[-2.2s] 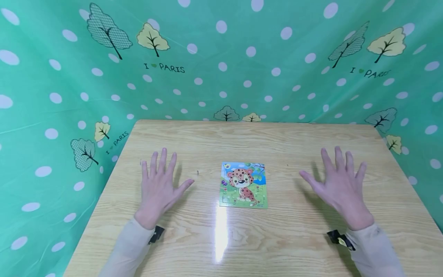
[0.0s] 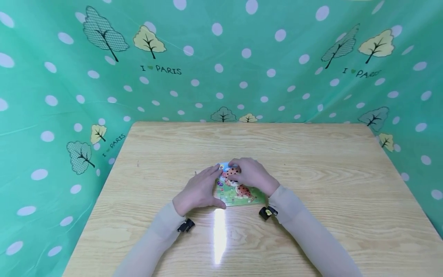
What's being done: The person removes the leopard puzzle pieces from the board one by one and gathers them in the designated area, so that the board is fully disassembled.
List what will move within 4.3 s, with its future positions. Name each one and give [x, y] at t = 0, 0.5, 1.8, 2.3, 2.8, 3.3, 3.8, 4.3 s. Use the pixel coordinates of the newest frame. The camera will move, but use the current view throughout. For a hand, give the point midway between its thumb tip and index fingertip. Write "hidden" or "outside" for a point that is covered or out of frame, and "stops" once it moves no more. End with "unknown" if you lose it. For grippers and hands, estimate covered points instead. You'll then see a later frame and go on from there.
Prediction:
puzzle piece with sun and leopard ear: [226, 169] [226, 169] [227, 169] [229, 168] [237, 167] [244, 166] [254, 166] [269, 163]
right hand: [225, 173] [225, 174] [228, 169] [233, 165] [241, 162] [248, 161] [258, 160] [273, 156]

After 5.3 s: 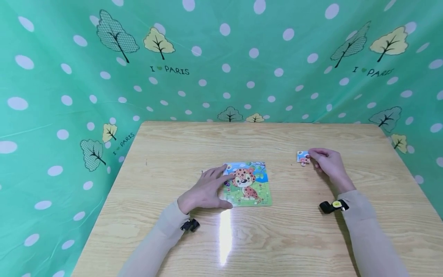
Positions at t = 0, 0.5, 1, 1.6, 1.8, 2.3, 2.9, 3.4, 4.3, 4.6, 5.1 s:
right hand: [309, 151] [309, 147] [309, 146] [305, 146] [297, 148] [283, 154] [262, 162] [245, 171] [239, 174] stops

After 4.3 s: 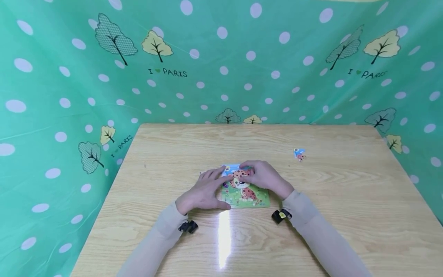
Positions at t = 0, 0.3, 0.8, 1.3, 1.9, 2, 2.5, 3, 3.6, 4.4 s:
puzzle piece with leopard forehead: [243, 171] [243, 171] [243, 171] [243, 171] [242, 170] [242, 170] [242, 171] [242, 171] [243, 169] [255, 164]
right hand: [237, 175] [236, 175] [237, 175] [237, 174] [239, 173] [240, 172] [242, 169] [242, 170] [244, 166] [258, 162]

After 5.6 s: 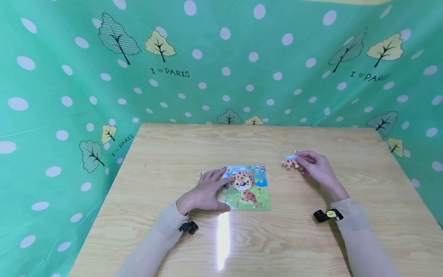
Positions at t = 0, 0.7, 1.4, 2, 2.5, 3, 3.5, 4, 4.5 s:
puzzle piece with leopard forehead: [291, 162] [311, 157] [316, 156] stops
right hand: [296, 157] [316, 152] [323, 152] [321, 152] [321, 152] [320, 149] [308, 152] [285, 159] [264, 167]

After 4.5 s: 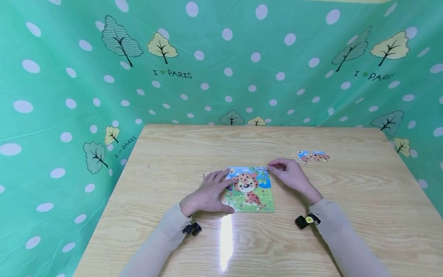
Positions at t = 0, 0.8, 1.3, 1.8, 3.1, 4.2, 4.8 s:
puzzle piece with sky and branch: [262, 174] [259, 171] [260, 172] [262, 173] [261, 170] [271, 169] [282, 169]
right hand: [267, 168] [252, 172] [253, 172] [254, 176] [256, 170] [269, 164] [281, 163]

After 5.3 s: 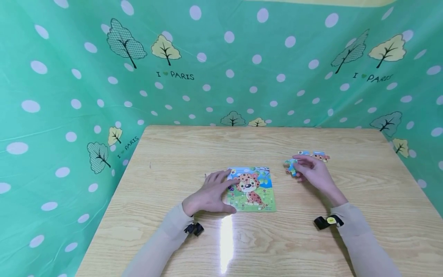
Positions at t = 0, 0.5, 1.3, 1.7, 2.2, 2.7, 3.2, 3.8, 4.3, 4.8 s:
puzzle piece with sky and branch: [292, 167] [299, 166] [320, 161] [331, 159] [338, 156] [337, 158] [335, 157] [334, 158] [334, 158] hidden
right hand: [292, 160] [301, 160] [323, 158] [333, 155] [342, 152] [345, 154] [344, 153] [341, 156] [340, 155] [330, 154]

